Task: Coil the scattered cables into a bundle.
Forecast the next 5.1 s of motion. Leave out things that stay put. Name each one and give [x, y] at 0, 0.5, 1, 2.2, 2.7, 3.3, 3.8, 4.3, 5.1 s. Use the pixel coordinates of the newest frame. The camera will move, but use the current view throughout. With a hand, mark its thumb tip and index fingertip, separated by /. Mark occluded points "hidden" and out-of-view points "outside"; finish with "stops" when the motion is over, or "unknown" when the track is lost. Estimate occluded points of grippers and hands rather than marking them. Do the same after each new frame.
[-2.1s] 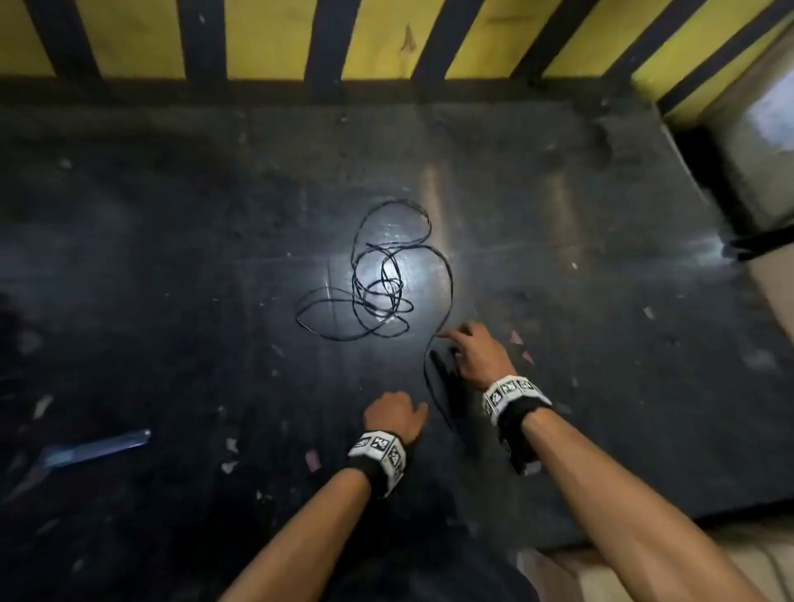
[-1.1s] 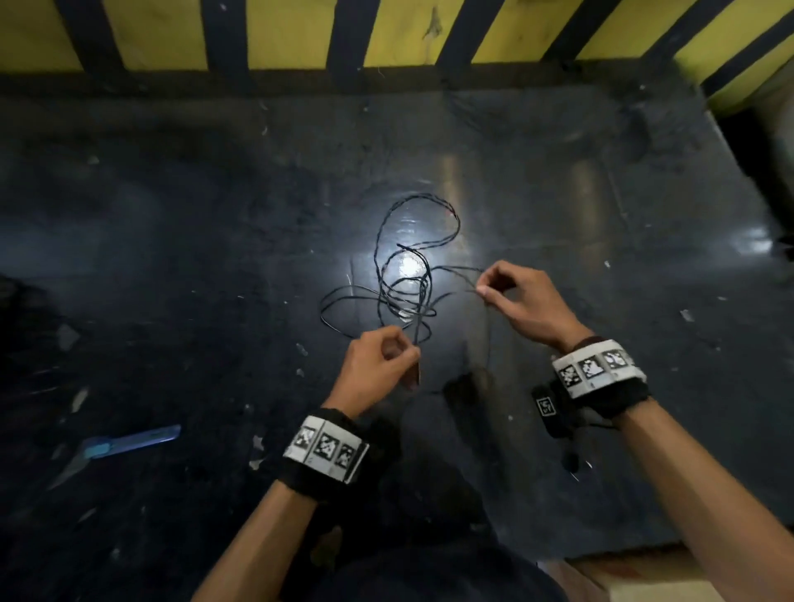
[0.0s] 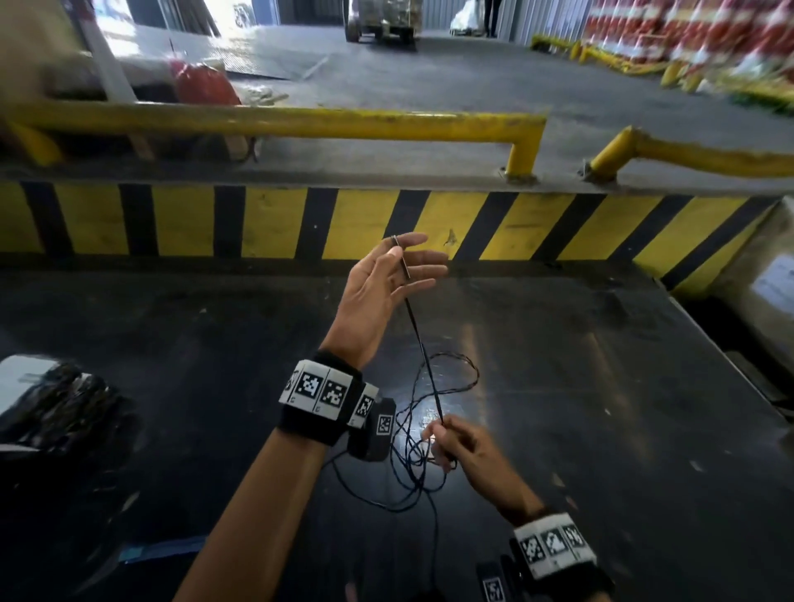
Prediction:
black cable: [419, 428] [435, 428] [479, 410] [493, 377] [435, 325] [456, 320] [415, 229] [433, 298] [396, 261]
left hand: [391, 251]/[418, 246] [421, 256]/[439, 252] [465, 293]/[493, 292] [473, 284]/[501, 277] [389, 183]/[422, 165] [467, 288]/[499, 281] [400, 155]/[434, 143] [439, 265]/[459, 261] [386, 216]/[403, 202]
right hand: [435, 426]/[424, 440] [484, 391]/[468, 391] [505, 251]/[505, 250] [492, 219]/[491, 237] [443, 377]/[449, 411] [489, 206]/[485, 237] [449, 366]/[446, 406] [495, 216]/[490, 252] [443, 357]/[447, 405]

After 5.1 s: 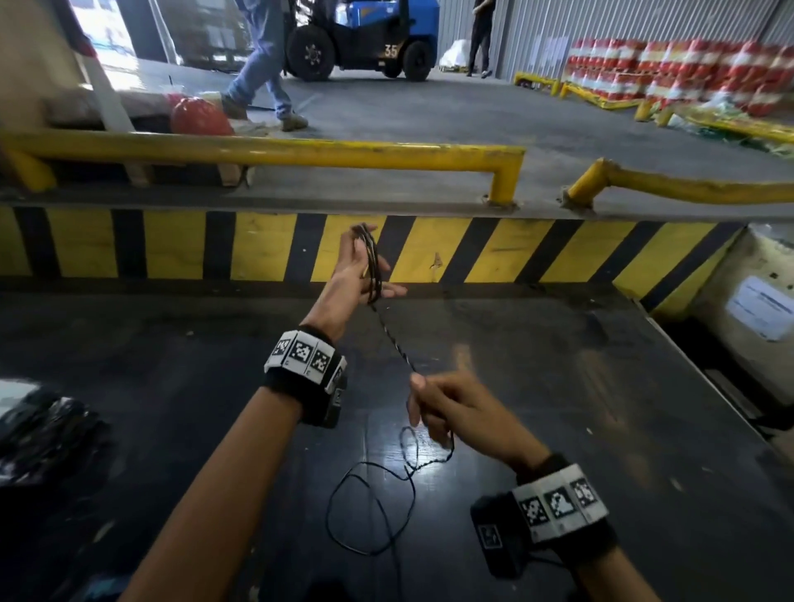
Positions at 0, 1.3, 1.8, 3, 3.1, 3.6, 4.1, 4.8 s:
black cable: [375, 283] [418, 346] [377, 286] [425, 319] [420, 296] [401, 309] [440, 346] [416, 348]
left hand: [363, 241]/[379, 229] [420, 329]/[435, 321] [356, 260]/[397, 238] [410, 289]/[460, 270] [398, 268]/[442, 239] [404, 290]/[420, 274] [430, 328]/[464, 308] [424, 342]/[431, 333]
right hand: [413, 374]/[418, 422] [450, 307]/[449, 336] [442, 334]/[408, 365] [449, 267]/[444, 311] [447, 302]/[420, 316] [441, 375]/[451, 413] [459, 287]/[446, 316] [445, 379]/[445, 393]

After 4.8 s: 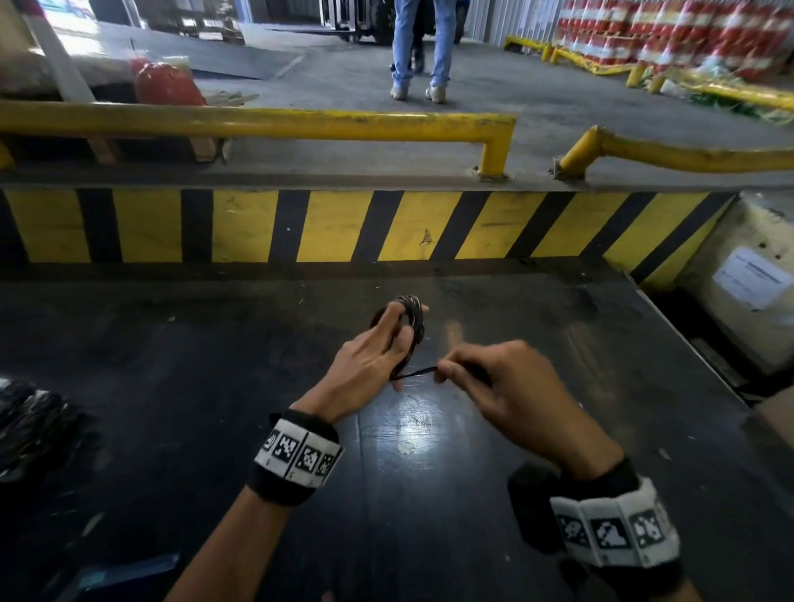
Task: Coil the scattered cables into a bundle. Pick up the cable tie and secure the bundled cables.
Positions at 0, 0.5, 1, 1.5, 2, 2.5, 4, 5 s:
black cable: [407, 333] [437, 398] [430, 400] [470, 440] [478, 480] [501, 533] stops
black velcro cable tie: [574, 571] [574, 571] [574, 571] [574, 571] [574, 571] [574, 571] [556, 513] [517, 493]
left hand: [415, 326]/[423, 316] [422, 359]/[475, 366] [420, 357]/[471, 381] [464, 404]/[461, 397] [465, 442]/[462, 429] [500, 499]/[501, 491] [496, 507]/[501, 495] [495, 497]/[503, 483]
right hand: [438, 365]/[438, 379] [464, 329]/[452, 327] [459, 369]/[440, 351] [485, 407]/[474, 394] [487, 457]/[481, 444] [587, 532]/[581, 515] [549, 505]/[557, 500] [509, 474]/[510, 482]

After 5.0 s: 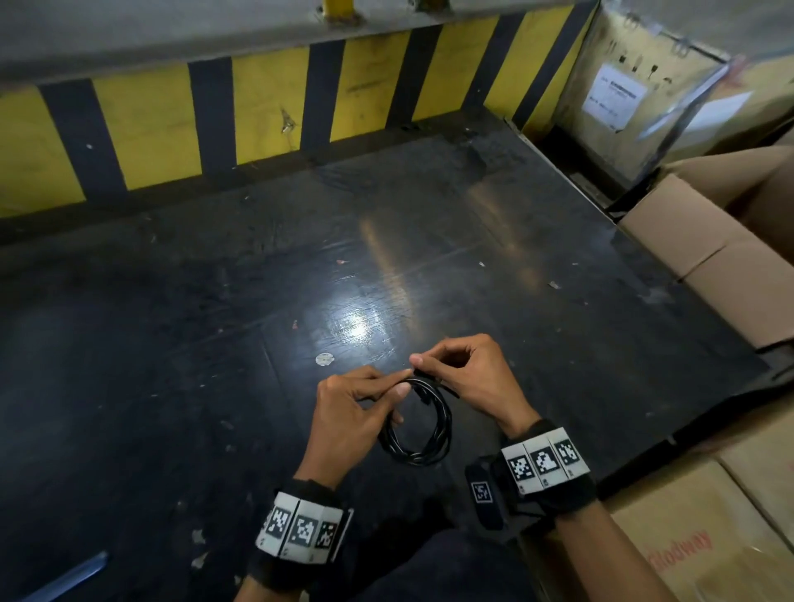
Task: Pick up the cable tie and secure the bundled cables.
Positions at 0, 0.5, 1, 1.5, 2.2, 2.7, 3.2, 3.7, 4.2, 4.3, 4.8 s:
black cable: [416, 420] [410, 424] [402, 424] [387, 424] [398, 435] [367, 335] [386, 308] [408, 382] [420, 409] [423, 415] [428, 435]
black velcro cable tie: [423, 374] [418, 369] [407, 369] [390, 378] [395, 385] [338, 293] [349, 342] [412, 432] [428, 448] [430, 454] [429, 470]
left hand: [403, 385]/[408, 368] [395, 386]/[396, 370] [388, 390]/[389, 370] [374, 384]/[372, 365] [380, 390]/[382, 374] [322, 316]/[321, 307] [374, 338]/[355, 338] [389, 356]/[387, 326] [401, 382]/[406, 375] [404, 389]/[409, 382] [409, 410]/[416, 403]
right hand: [413, 358]/[417, 364] [419, 357]/[417, 368] [406, 356]/[406, 369] [401, 396]/[387, 367] [392, 370]/[400, 378] [373, 366]/[368, 371] [420, 301]/[423, 279] [414, 345]/[423, 343] [512, 379]/[504, 368] [528, 406]/[519, 395] [498, 440]/[515, 433]

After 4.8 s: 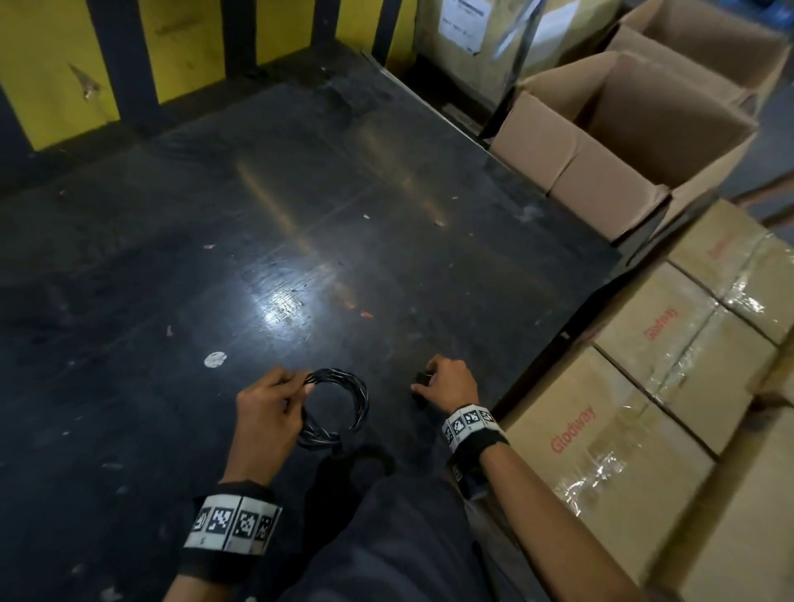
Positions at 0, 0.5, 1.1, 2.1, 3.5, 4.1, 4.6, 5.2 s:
black cable: [331, 408] [320, 414] [308, 407] [288, 419] [288, 430] [279, 433] [274, 435] [258, 392]
black velcro cable tie: [336, 443] [333, 447] [325, 442] [309, 451] [299, 477] [289, 483] [290, 483] [245, 436]
black velcro cable tie: [424, 377] [419, 376] [405, 355] [383, 377] [277, 370] [256, 377] [248, 390] [285, 346]
left hand: [306, 390]/[311, 381] [297, 400]/[300, 387] [281, 389]/[283, 375] [261, 402]/[262, 388] [260, 407]/[257, 383] [250, 408]/[237, 415] [245, 411]/[236, 414] [246, 404]/[216, 376]
right hand: [411, 386]/[426, 375] [416, 381]/[413, 373] [408, 351]/[403, 341] [391, 380]/[391, 376] [277, 370]/[289, 377] [271, 373]/[274, 382] [251, 413]/[258, 382] [270, 341]/[272, 351]

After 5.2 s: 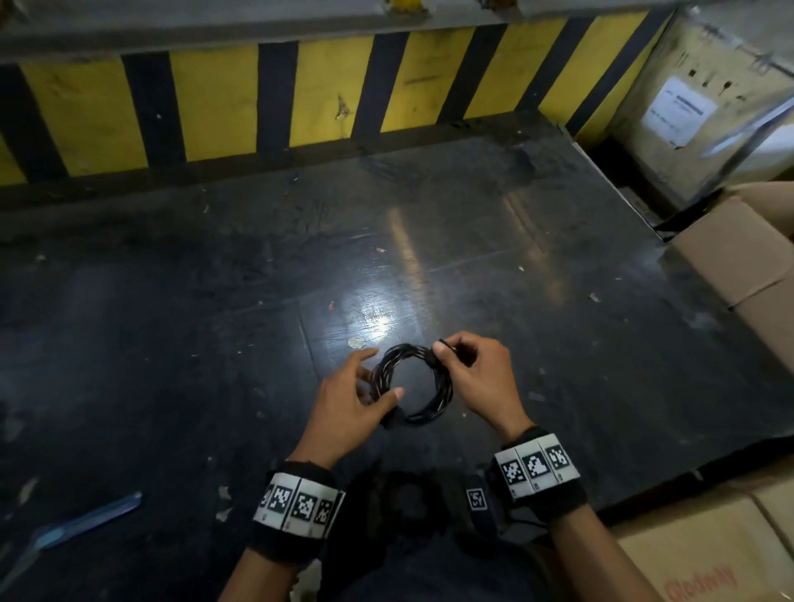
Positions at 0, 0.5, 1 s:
black cable: [412, 384] [377, 371] [354, 339]
black velcro cable tie: [390, 415] [353, 393] [332, 346]
black velcro cable tie: [454, 354] [408, 360] [374, 332]
left hand: [400, 389]/[383, 356] [348, 379]/[343, 399] [329, 335]/[323, 349]
right hand: [437, 345]/[435, 354] [405, 355]/[407, 358] [380, 333]/[380, 332]

